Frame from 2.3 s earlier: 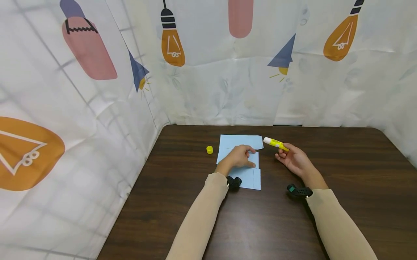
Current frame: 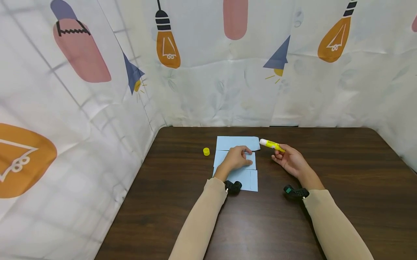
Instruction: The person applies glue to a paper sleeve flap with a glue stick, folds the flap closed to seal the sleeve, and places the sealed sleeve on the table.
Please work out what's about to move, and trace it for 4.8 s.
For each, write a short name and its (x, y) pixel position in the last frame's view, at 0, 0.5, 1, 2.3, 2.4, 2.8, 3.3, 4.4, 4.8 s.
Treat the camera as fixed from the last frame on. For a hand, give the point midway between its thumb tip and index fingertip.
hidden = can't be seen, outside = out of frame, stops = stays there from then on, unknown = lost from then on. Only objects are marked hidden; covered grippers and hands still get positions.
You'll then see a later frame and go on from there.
yellow and white glue stick: (272, 145) (272, 145) (271, 145) (265, 137) (265, 138) (263, 138) (261, 139) stops
left hand: (247, 159) (247, 161) (242, 150) (234, 147) (234, 146) (231, 146) (231, 149) stops
right hand: (274, 145) (273, 146) (273, 144) (265, 136) (265, 136) (263, 137) (260, 137) (255, 137) (255, 137)

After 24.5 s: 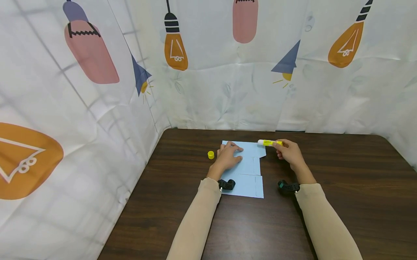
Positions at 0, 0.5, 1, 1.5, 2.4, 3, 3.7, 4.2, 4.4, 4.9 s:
yellow and white glue stick: (270, 143) (273, 142) (277, 141) (280, 139) stops
left hand: (237, 154) (238, 154) (242, 151) (252, 146) (257, 147) (257, 148) (254, 149) stops
right hand: (270, 143) (273, 141) (276, 142) (282, 140) stops

